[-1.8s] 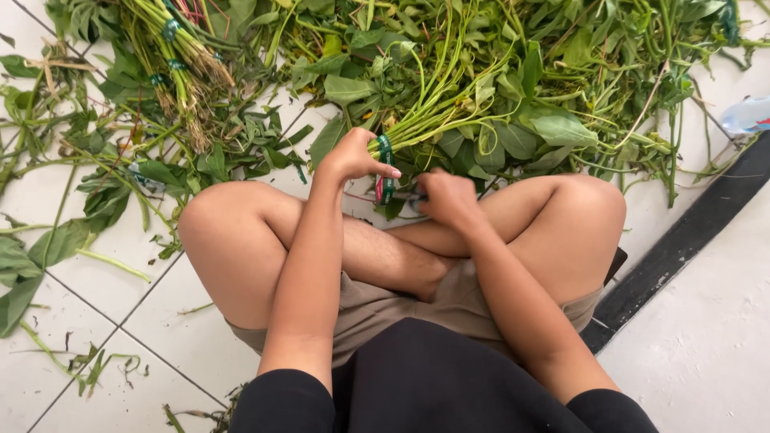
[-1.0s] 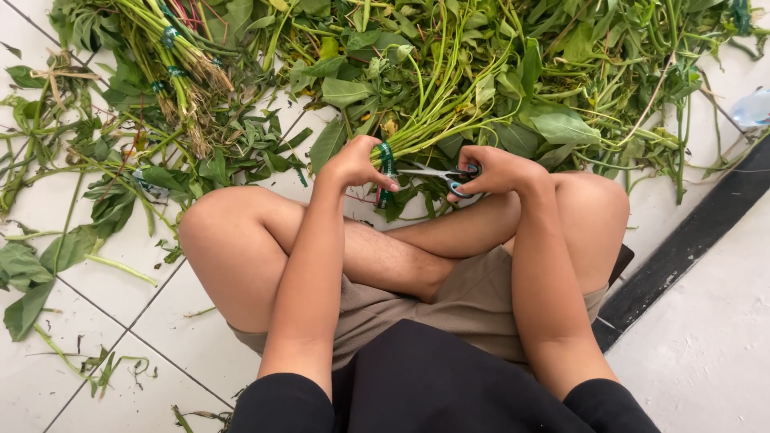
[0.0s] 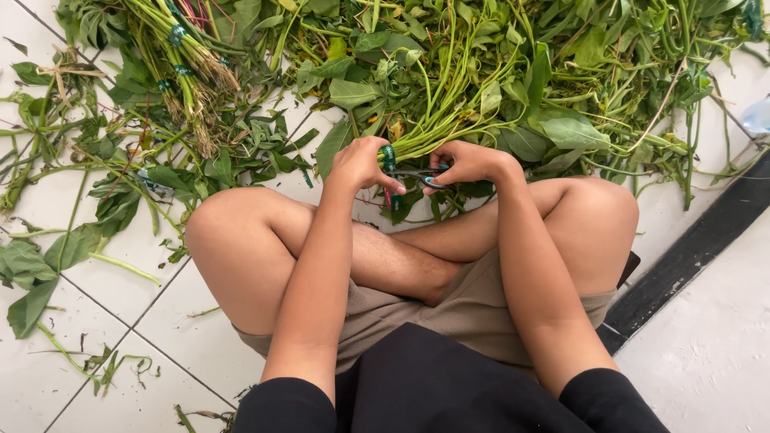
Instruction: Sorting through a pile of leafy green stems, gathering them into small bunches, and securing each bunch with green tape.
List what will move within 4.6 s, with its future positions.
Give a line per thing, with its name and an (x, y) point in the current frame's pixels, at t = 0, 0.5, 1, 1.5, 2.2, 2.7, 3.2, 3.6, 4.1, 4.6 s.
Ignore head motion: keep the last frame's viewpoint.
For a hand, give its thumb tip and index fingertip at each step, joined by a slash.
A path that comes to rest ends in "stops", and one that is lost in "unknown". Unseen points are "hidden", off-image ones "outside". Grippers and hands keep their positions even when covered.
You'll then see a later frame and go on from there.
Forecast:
taped bunch of green stems: (436, 129) (435, 130) (435, 131) (437, 131) (433, 123) (438, 103) (445, 72) (469, 84) (399, 54) outside
blue-handled scissors: (421, 174) (421, 177) (422, 177) (443, 182) (442, 198) (441, 209) stops
roll of green tape: (392, 198) (391, 200) (391, 200) (387, 199) (385, 194) (357, 198) (333, 181) stops
left hand: (402, 193)/(387, 155) (400, 198)/(386, 150) (400, 197)/(387, 146) (399, 197)/(386, 144) (397, 191)/(382, 142) (419, 155)/(399, 136) (431, 134)/(421, 140) (452, 153)/(440, 163) (399, 120)/(371, 101) (254, 14)/(255, 31)
right hand: (429, 188)/(439, 178) (426, 194)/(437, 181) (431, 192)/(439, 181) (455, 193)/(461, 183) (411, 199)/(424, 190) (358, 221)/(366, 201) (442, 134)/(428, 131) (457, 124)/(443, 122) (394, 111)/(398, 124) (344, 138)/(326, 135)

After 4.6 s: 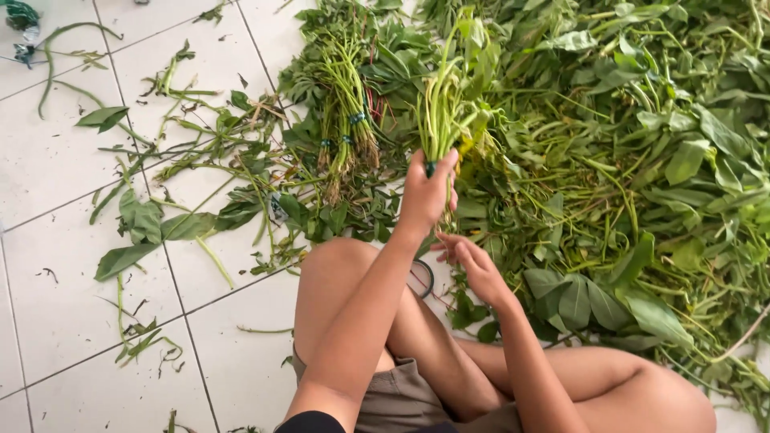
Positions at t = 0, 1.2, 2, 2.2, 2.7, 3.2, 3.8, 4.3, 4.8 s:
taped bunch of green stems: (438, 120) (364, 93) (361, 99) stops
small bunch of thin green stems: hidden hidden hidden hidden hidden hidden (572, 168) (690, 132) (633, 192)
left hand: (454, 150)/(440, 154) (382, 118)/(346, 110) (507, 265)/(489, 255) (506, 283)/(482, 281) (502, 286)/(479, 284) (523, 277)/(502, 280) (534, 262)/(519, 268) (535, 241)/(524, 247) (548, 242)/(537, 231)
right hand: (456, 245)/(441, 236) (424, 284)/(422, 274) (499, 306)/(498, 297) (580, 299)/(582, 284) (585, 251)/(589, 237) (569, 214)/(571, 199) (606, 180)/(611, 175) (674, 145)/(678, 142) (612, 200)/(605, 204)

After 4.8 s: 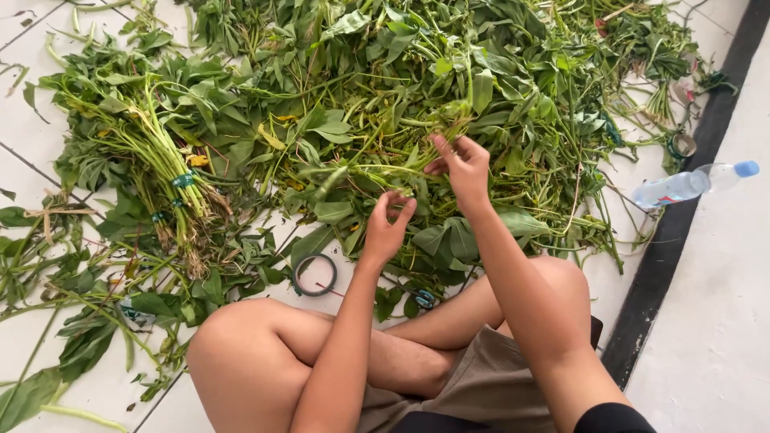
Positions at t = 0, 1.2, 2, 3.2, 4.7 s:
small bunch of thin green stems: (448, 126) (523, 120) (461, 157) (453, 155) (461, 154)
left hand: (413, 199)/(402, 192) (406, 209)/(403, 203) (408, 188)/(396, 177) (380, 196)/(382, 194) (426, 221)/(407, 200)
right hand: (438, 140)/(435, 145) (523, 156)/(501, 152) (445, 190)/(439, 172) (451, 189)/(444, 180) (458, 182)/(448, 184)

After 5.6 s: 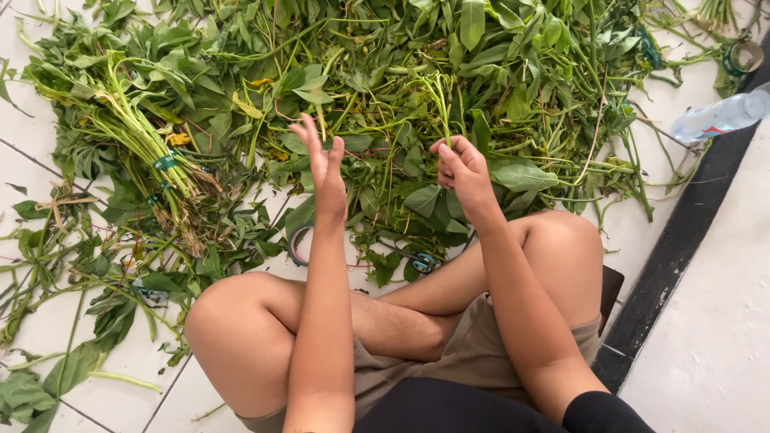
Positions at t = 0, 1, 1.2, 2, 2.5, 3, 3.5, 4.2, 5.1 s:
small bunch of thin green stems: (443, 114) (438, 115) (428, 116) (381, 129) (313, 133) (324, 136) (314, 133) (413, 171) (347, 137)
left hand: (341, 131)/(314, 110) (304, 144)/(303, 124) (329, 149)/(324, 122) (404, 169)/(397, 150) (328, 158)/(347, 155) (337, 159)/(356, 157) (327, 157)/(346, 153) (413, 190)/(413, 202) (365, 161)/(373, 166)
right hand: (442, 146)/(434, 147) (439, 146)/(430, 149) (429, 151)/(419, 151) (404, 173)/(392, 166) (390, 169)/(385, 163) (398, 147)/(391, 114) (437, 116)/(435, 122) (439, 132)/(438, 131) (432, 140)/(437, 142)

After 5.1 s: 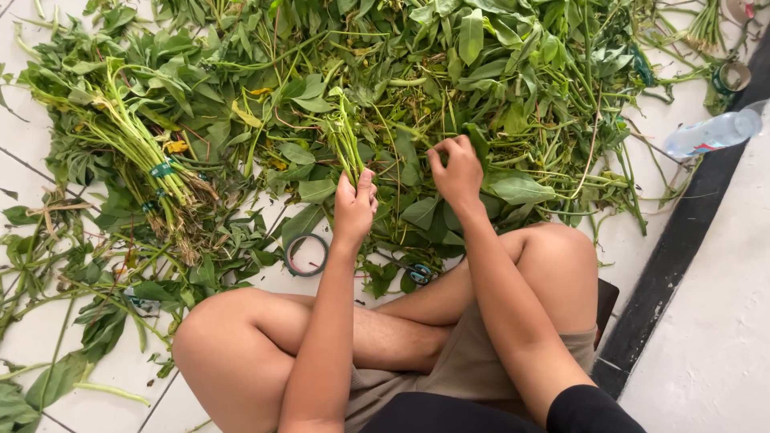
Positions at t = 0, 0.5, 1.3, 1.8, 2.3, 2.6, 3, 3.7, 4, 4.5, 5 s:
small bunch of thin green stems: (348, 147) (349, 146) (375, 155) (306, 153) (324, 152) (364, 148) (345, 143) (319, 144) (326, 149) (334, 148) (332, 150)
long pale green bean pod: (408, 82) (408, 82) (408, 82) (408, 82) (408, 82) (408, 82) (408, 82) (408, 82) (398, 98) (384, 120) (379, 141)
left hand: (366, 171)/(373, 176) (366, 170)/(375, 176) (407, 188)/(395, 176) (339, 164)/(333, 167) (353, 164)/(340, 174) (382, 172)/(378, 168) (366, 165)/(362, 153) (349, 156)/(344, 148) (355, 159)/(348, 150) (361, 159)/(358, 153) (354, 161)/(354, 154)
right hand: (433, 150)/(438, 152) (468, 123)/(458, 123) (428, 164)/(416, 168) (424, 182)/(419, 191) (410, 187)/(424, 157) (403, 173)/(402, 153) (385, 109)/(390, 101) (318, 120)/(298, 95) (389, 88)/(389, 75) (387, 134)/(398, 129) (390, 136)/(381, 141)

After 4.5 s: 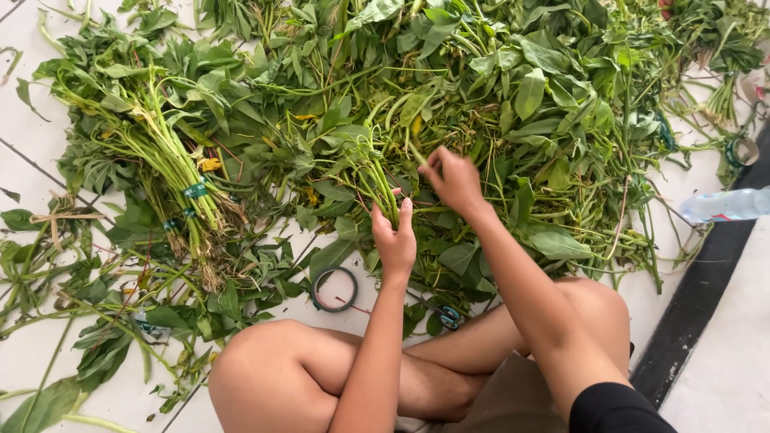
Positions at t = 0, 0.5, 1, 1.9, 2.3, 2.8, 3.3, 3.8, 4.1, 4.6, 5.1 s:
small bunch of thin green stems: (375, 184) (371, 185) (370, 182) (374, 183) (341, 177) (306, 189) (305, 198) stops
long pale green bean pod: (419, 156) (417, 180) (434, 126) (334, 121) (334, 121) (334, 121) (334, 121) (334, 121) (334, 121) (351, 75) (357, 172)
short curved green bean pod: (392, 109) (392, 109) (392, 109) (392, 109) (392, 109) (392, 109) (392, 109) (392, 109) (352, 118) (393, 109) (393, 199)
left hand: (406, 201)/(400, 192) (397, 201)/(394, 192) (398, 199)/(395, 192) (402, 200)/(396, 191) (370, 203)/(366, 194) (367, 197)/(314, 205) (394, 194)/(393, 186) (393, 193)/(393, 188) (387, 189)/(389, 185) (375, 188)/(370, 180) (371, 187)/(372, 178)
right hand: (419, 170)/(430, 167) (432, 178)/(421, 181) (441, 145)/(428, 136) (434, 110)/(446, 81) (428, 106)/(424, 79) (383, 123)/(369, 111) (400, 113)/(394, 103) (361, 95)/(362, 88) (345, 125)/(351, 113) (376, 101)/(368, 106) (388, 200)/(376, 190)

